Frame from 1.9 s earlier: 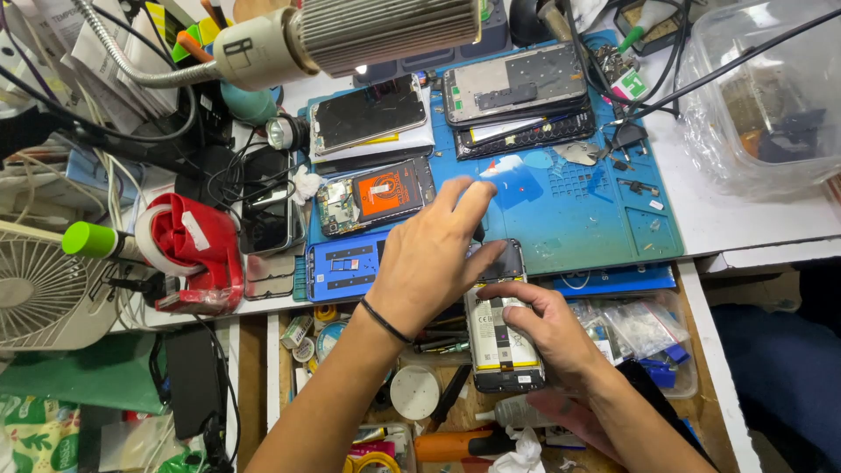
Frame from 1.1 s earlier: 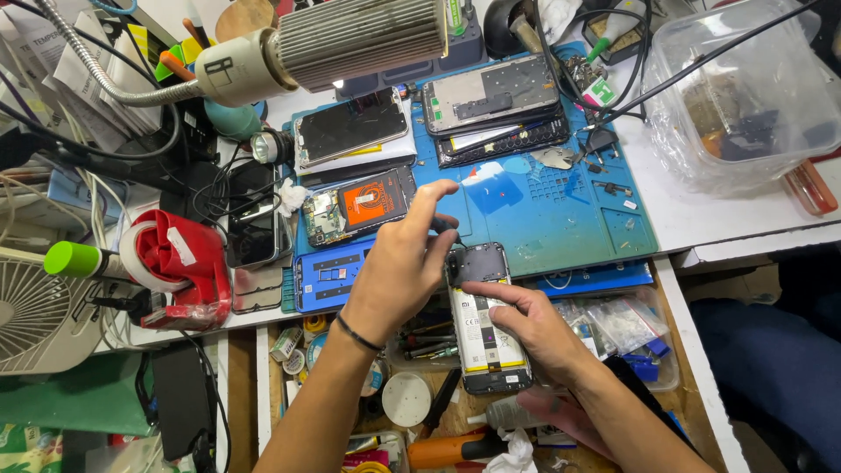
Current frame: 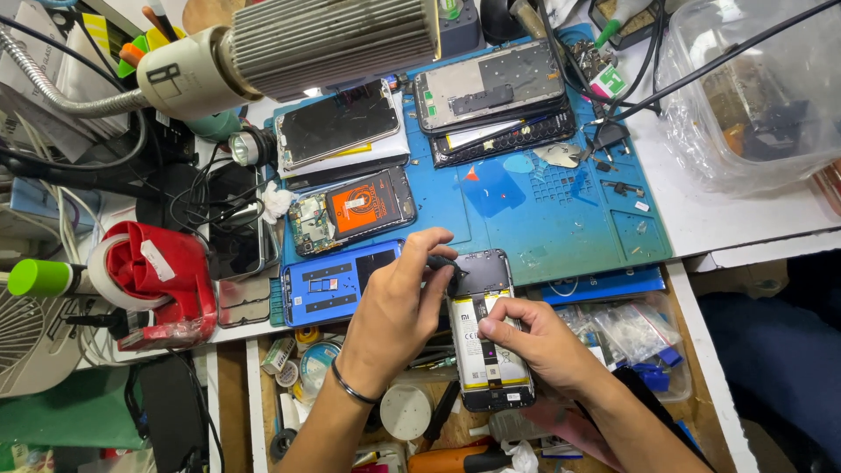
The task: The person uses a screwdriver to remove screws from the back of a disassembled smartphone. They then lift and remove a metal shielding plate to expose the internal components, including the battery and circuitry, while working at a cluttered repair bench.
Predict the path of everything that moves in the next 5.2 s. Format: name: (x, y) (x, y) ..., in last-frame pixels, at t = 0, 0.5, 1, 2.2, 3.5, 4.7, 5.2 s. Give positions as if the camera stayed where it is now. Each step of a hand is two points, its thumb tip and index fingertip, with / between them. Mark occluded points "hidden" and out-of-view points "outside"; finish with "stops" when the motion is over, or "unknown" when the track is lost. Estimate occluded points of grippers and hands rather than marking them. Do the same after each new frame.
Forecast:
small black screwdriver: (442, 263) (444, 250) hidden (454, 267) (492, 249) hidden hidden
left hand: (448, 272)/(450, 238) (469, 244)/(447, 235) (506, 284)/(473, 240) (460, 271)/(465, 248) (501, 251)/(510, 227) (559, 267)/(511, 244) (559, 291)/(511, 226)
right hand: (481, 323)/(491, 339) (483, 319)/(488, 346) (485, 319)/(485, 338) (488, 309)/(486, 341) stops

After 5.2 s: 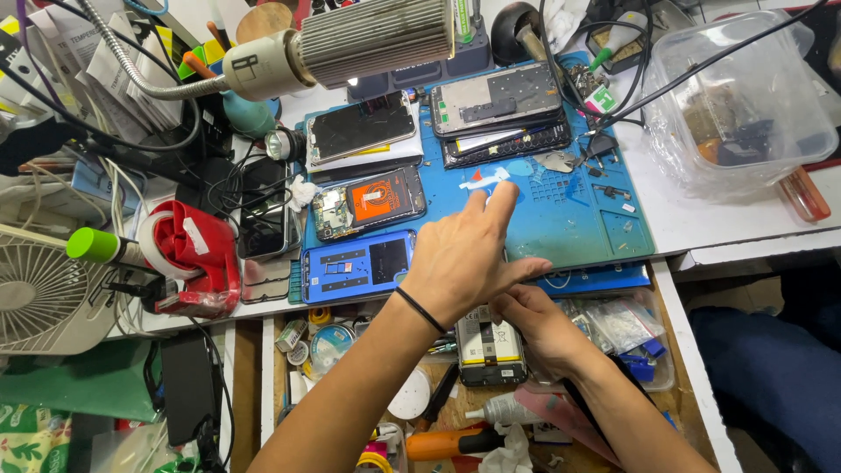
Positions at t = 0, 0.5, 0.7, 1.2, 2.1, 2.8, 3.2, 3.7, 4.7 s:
small black screwdriver: hidden hidden hidden hidden (461, 240) hidden hidden hidden (471, 220)
left hand: (548, 269)/(508, 211) (527, 269)/(513, 192) (522, 264)/(510, 196) (511, 255)/(511, 218) (474, 241)/(477, 211) (506, 261)/(529, 234) (548, 236)/(503, 213) (545, 238)/(500, 207) (481, 219)/(491, 189)

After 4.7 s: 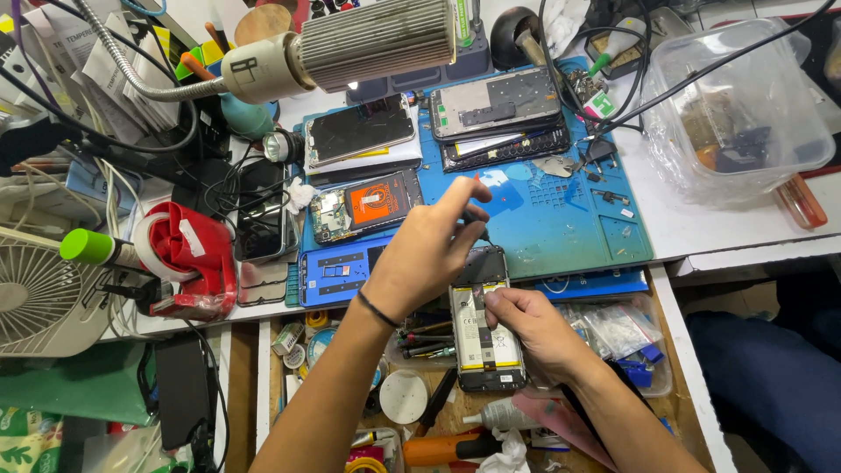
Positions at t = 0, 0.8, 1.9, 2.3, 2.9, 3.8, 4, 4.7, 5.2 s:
small black screwdriver: (470, 226) (447, 288) (452, 345) (458, 351) (448, 341) (415, 221) (452, 226) (457, 231) (470, 231)
left hand: (481, 225)/(491, 195) (451, 289)/(454, 265) (479, 336)/(458, 361) (480, 349)/(470, 364) (471, 337)/(481, 340) (430, 217)/(419, 209) (471, 221)/(462, 218) (475, 227)/(467, 224) (501, 239)/(511, 215)
right hand: (483, 295)/(491, 331) (484, 294)/(494, 329) (376, 286)/(394, 280) (317, 292)/(318, 285) (555, 266)/(548, 284) (488, 320)/(465, 304) stops

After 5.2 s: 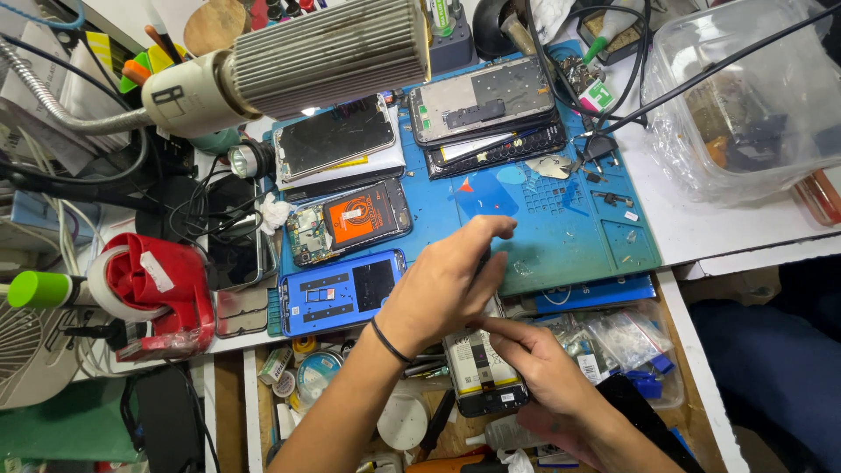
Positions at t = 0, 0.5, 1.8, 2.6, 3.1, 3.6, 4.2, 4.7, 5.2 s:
small black screwdriver: (466, 252) (479, 250) (407, 268) (414, 265) (418, 263) (414, 255) (413, 254) (391, 252) (397, 282)
left hand: (501, 260)/(510, 232) (520, 247)/(471, 226) (420, 271)/(421, 241) (410, 280)/(434, 259) (460, 265)/(420, 231) (438, 262)/(404, 227) (431, 260)/(409, 218) (406, 252)/(403, 224) (414, 281)/(412, 257)
right hand: (490, 337)/(464, 323) (488, 335)/(462, 321) (487, 327)/(473, 279) (488, 329)/(476, 281) (487, 338)/(469, 289) (488, 337)/(470, 288) (486, 334)/(470, 285) (499, 321)/(474, 285) (493, 329)/(466, 303)

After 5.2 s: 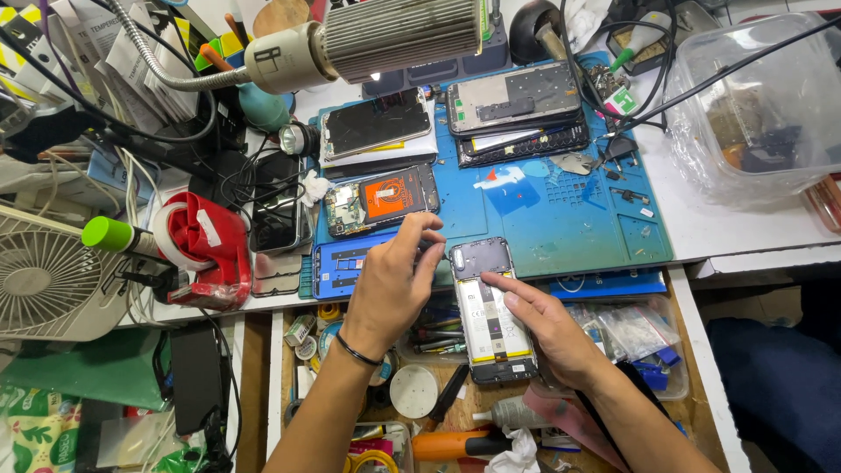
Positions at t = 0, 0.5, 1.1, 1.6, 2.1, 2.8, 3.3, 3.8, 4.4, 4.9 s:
small black screwdriver: (426, 246) (434, 245) (424, 249) (425, 245) (430, 248) (439, 248) (446, 248) (444, 245) (442, 244) (427, 238)
left hand: (441, 246)/(441, 224) (447, 249)/(443, 237) (439, 249)/(429, 241) (440, 248)/(430, 241) (440, 254)/(440, 235) (459, 240)/(442, 224) (477, 248)/(439, 228) (476, 255)/(445, 219) (467, 258)/(442, 213) (438, 246)/(448, 213)

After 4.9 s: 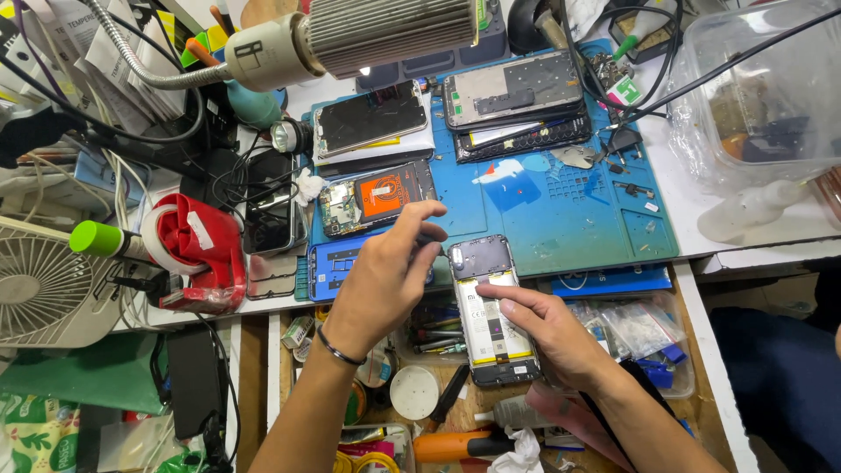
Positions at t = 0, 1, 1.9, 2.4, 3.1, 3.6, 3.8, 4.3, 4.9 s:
opened smartphone with white battery: (493, 311) (498, 312) (499, 317) (502, 326) (497, 315) (498, 310) stops
small black screwdriver: (423, 240) (476, 254) hidden hidden (504, 242) (459, 266) (454, 282) (394, 262) (462, 335)
left hand: (435, 248)/(444, 214) (492, 258)/(499, 230) (517, 252)/(507, 233) (525, 268)/(518, 250) (499, 258)/(508, 231) (463, 271)/(464, 244) (464, 293)/(464, 264) (413, 270)/(408, 241) (488, 334)/(495, 332)
right hand: (500, 304)/(475, 290) (491, 306)/(498, 323) (492, 313)/(496, 322) (488, 319)/(494, 321) (492, 313)/(492, 317) (499, 301)/(491, 322) (499, 301)/(491, 321) (501, 297)/(501, 326) (557, 282)/(545, 282)

